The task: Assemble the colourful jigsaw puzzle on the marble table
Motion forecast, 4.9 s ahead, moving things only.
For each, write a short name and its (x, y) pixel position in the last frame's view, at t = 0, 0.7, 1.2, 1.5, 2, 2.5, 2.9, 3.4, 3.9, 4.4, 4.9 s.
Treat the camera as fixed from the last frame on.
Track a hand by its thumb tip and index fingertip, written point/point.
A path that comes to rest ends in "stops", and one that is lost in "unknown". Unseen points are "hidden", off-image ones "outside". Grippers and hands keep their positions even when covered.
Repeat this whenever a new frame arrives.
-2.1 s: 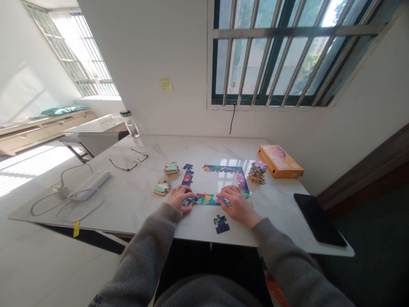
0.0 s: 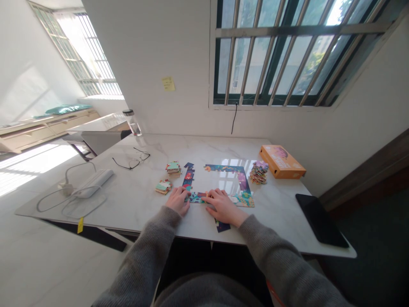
left hand: (188, 201)/(191, 196) (190, 202)/(193, 195) (190, 202)/(193, 196) (190, 201)/(193, 195) (190, 202)/(193, 195) (188, 203)/(190, 192) (187, 203)/(192, 192) (180, 200)/(193, 188) (186, 202)/(191, 193) (186, 201)/(189, 198) (186, 202)/(190, 199)

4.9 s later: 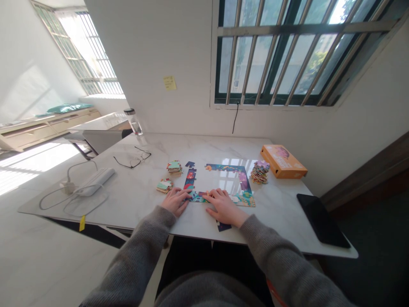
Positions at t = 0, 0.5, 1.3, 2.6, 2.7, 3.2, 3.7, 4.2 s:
right hand: (207, 210)/(202, 197) (207, 209)/(202, 198) (203, 177)/(200, 176) (195, 166)/(194, 164) (194, 167)/(194, 165) (194, 167)/(191, 165) stops

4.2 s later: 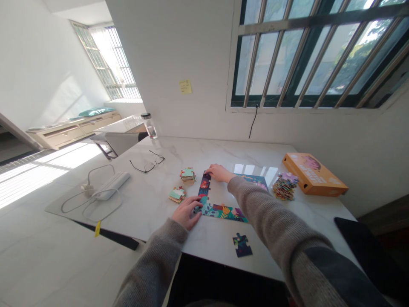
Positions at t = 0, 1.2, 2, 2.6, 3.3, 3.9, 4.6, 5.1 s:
dark navy and green edge puzzle piece: (242, 245) (240, 243) (227, 200) (226, 195) (221, 198) (233, 190) (224, 180) (216, 174)
left hand: (199, 212)/(203, 207) (200, 211)/(203, 206) (199, 209)/(202, 205) (222, 195)/(219, 196) (221, 196)/(221, 196) (215, 191)/(217, 184) (214, 187)/(213, 179) (215, 187)/(213, 177)
right hand: (209, 174)/(204, 174) (248, 256)/(247, 240) (231, 204)/(237, 204) (227, 201)/(234, 202) (228, 209)/(223, 203) (240, 196)/(236, 191) (228, 184)/(225, 179) (219, 176)/(216, 174)

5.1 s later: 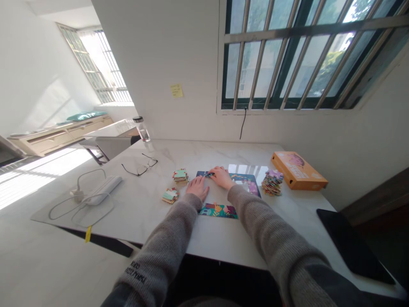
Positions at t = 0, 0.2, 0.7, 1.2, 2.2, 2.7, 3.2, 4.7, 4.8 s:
left hand: (207, 186)/(205, 177) (208, 187)/(205, 177) (210, 187)/(208, 177) (210, 187)/(207, 178) (213, 185)/(211, 176) (216, 186)/(212, 175) (216, 186)/(212, 175) (203, 209)/(207, 197) (198, 211)/(202, 199)
right hand: (211, 176)/(209, 174) (211, 176)/(208, 174) (214, 177)/(212, 169) (213, 178)/(208, 175) (215, 178)/(212, 174) (216, 178)/(212, 175) (216, 178)/(211, 175) (257, 216)/(251, 206) (259, 218)/(253, 211)

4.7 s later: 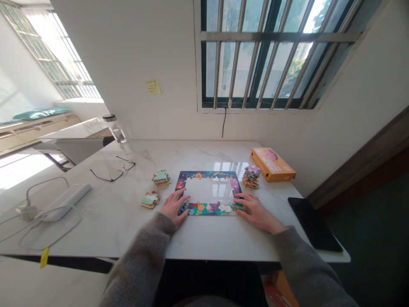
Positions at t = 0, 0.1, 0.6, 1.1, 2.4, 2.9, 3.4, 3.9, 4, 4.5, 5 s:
bunch of puzzle pieces with purple and orange faces: (252, 171) (252, 171) (252, 171) (252, 171) (252, 171) (252, 171) (252, 171) (250, 170) (250, 170) (237, 173) (212, 193)
left hand: (186, 210)/(189, 197) (180, 212)/(184, 199) (178, 212)/(181, 202) (179, 208)/(182, 201) (181, 209)/(185, 200) (191, 208)/(197, 203) (206, 195)/(211, 195) (205, 197)/(210, 197) (204, 197)/(209, 197) (206, 197)/(210, 190) (209, 198)/(210, 188)
right hand: (238, 210)/(232, 202) (240, 212)/(234, 206) (241, 211)/(235, 207) (241, 208)/(234, 204) (231, 212)/(223, 208) (241, 197)/(237, 193) (248, 173)/(255, 172) (247, 176)/(254, 174) (248, 176)/(254, 174) (234, 180)/(243, 177) (211, 201)/(219, 196)

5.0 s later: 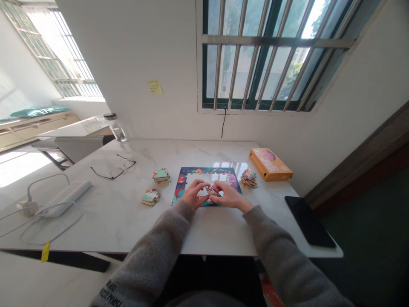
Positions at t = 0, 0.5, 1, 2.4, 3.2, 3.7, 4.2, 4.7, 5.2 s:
bunch of puzzle pieces with purple and orange faces: (212, 191) (211, 198) (211, 219) stops
small bunch of orange puzzle pieces: (249, 176) (249, 176) (249, 176) (241, 174) (208, 186) (203, 186) (202, 186) (200, 187) (213, 216)
dark green puzzle piece: hidden hidden hidden hidden (211, 191) (212, 191) (213, 190) (219, 185) (223, 184)
left hand: (209, 196)/(210, 187) (209, 195)/(205, 196) (203, 189)/(203, 190) (207, 195)/(207, 185) (209, 190)/(205, 191) (207, 191)/(204, 187) (205, 188)/(204, 185) (202, 188)/(201, 186) (209, 211)/(210, 211)
right hand: (211, 198)/(219, 194) (212, 196)/(212, 197) (213, 216)/(211, 210) (238, 181)/(243, 179) (213, 192)/(210, 184) (213, 190)/(215, 187) (217, 187)/(217, 186) (223, 182)/(223, 181) (228, 180)/(227, 177)

